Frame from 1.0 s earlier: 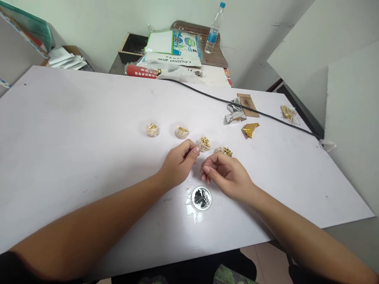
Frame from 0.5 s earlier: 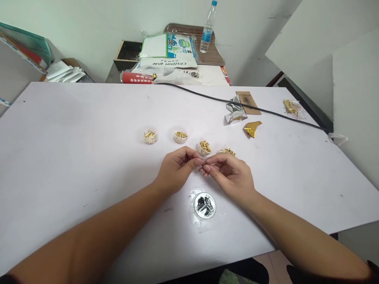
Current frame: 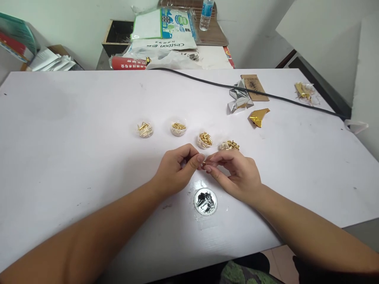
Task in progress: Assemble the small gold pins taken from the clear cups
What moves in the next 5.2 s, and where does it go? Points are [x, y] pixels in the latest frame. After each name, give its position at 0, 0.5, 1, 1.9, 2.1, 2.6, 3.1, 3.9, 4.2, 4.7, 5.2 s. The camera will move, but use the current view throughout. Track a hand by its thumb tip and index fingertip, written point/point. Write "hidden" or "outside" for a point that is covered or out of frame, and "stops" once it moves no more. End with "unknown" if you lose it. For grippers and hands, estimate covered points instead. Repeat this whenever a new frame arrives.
left hand: [205, 154]/[198, 166] [205, 158]/[196, 170] [206, 158]/[197, 170] [206, 159]/[195, 171] [205, 158]/[195, 169] [209, 155]/[199, 170] [207, 154]/[201, 164] [212, 159]/[206, 172] [212, 159]/[205, 172] [212, 159]/[205, 172] [207, 160]/[201, 169]
right hand: [209, 167]/[212, 163] [206, 171]/[210, 170] [206, 171]/[211, 172] [207, 170]/[208, 167] [207, 170]/[206, 168] [208, 167]/[206, 169] [208, 162]/[209, 158] [213, 162]/[214, 158] [212, 162]/[214, 158] [213, 161]/[215, 158] [209, 162]/[212, 158]

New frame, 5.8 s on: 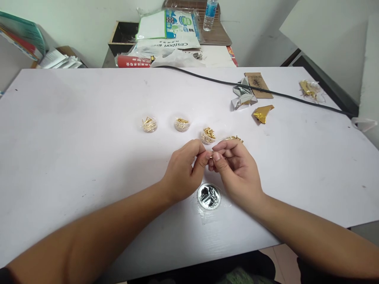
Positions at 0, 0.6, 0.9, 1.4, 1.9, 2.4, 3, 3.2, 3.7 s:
small gold pin: [211, 156] [211, 154] [210, 154] [210, 154] [211, 155] [210, 154] [217, 150] [239, 145] [266, 122]
left hand: [209, 153]/[204, 164] [209, 150]/[204, 162] [208, 149]/[204, 161] [209, 148]/[203, 162] [210, 150]/[203, 164] [210, 151]/[204, 166] [195, 139]/[194, 153] [196, 140]/[194, 152] [206, 148]/[205, 153]
right hand: [211, 153]/[215, 152] [210, 151]/[213, 150] [210, 149]/[212, 149] [212, 150]/[213, 150] [211, 149]/[213, 150] [210, 151]/[213, 151] [219, 149]/[218, 149] [241, 147]/[242, 145] [269, 123]/[268, 121]

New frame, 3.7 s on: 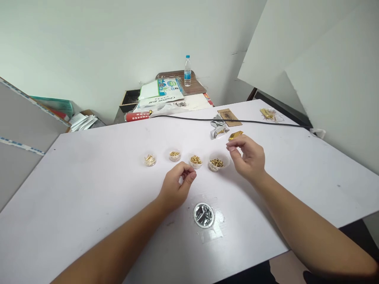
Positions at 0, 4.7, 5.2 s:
left hand: [193, 172]/[193, 176] [197, 165]/[201, 164] [197, 165]/[200, 163]

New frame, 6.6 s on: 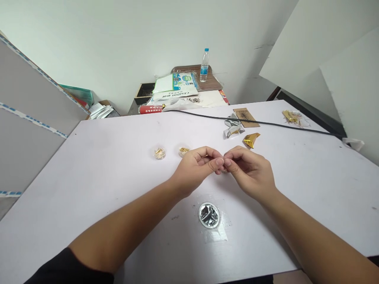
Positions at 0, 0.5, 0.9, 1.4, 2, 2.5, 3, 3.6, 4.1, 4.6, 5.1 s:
small gold pin: [224, 162] [222, 164] [219, 165] [218, 163] [219, 161] [223, 161] [226, 165] hidden hidden [218, 162] [228, 171]
left hand: [228, 160]/[221, 161] [228, 165]/[219, 164] [219, 165]/[215, 167] [225, 161]/[216, 165] [225, 157]/[215, 163] [229, 160]/[221, 162] [229, 166]/[223, 166] [219, 175]/[227, 174] [221, 180]/[221, 178] [218, 160]/[217, 163] [233, 164]/[228, 173]
right hand: [225, 160]/[224, 164] [223, 163]/[224, 169] [221, 164]/[221, 170] [220, 164]/[221, 170] [220, 163]/[222, 168] [222, 160]/[223, 169] [226, 164]/[228, 173] [223, 169]/[229, 181] [219, 170]/[226, 184] [231, 160]/[228, 174] [231, 171]/[237, 189]

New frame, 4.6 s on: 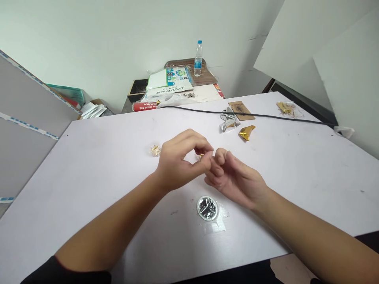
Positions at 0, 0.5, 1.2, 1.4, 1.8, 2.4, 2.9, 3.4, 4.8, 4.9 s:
small gold pin: [213, 155] [223, 163] [220, 172] [220, 171] [224, 168] [225, 164] [221, 160] [221, 161] hidden hidden
left hand: [213, 153]/[212, 156] [228, 156]/[224, 166] [228, 165]/[220, 175] [228, 164]/[222, 172] [230, 162]/[223, 172] [231, 158]/[224, 169] [222, 152]/[222, 160] [224, 155]/[224, 159] [201, 139]/[212, 148] [202, 141]/[212, 150]
right hand: [225, 153]/[224, 166] [226, 163]/[233, 181] [218, 168]/[241, 183] [220, 167]/[241, 181] [224, 165]/[239, 182] [228, 162]/[232, 178] [224, 160]/[224, 159] [223, 159]/[224, 164] unknown

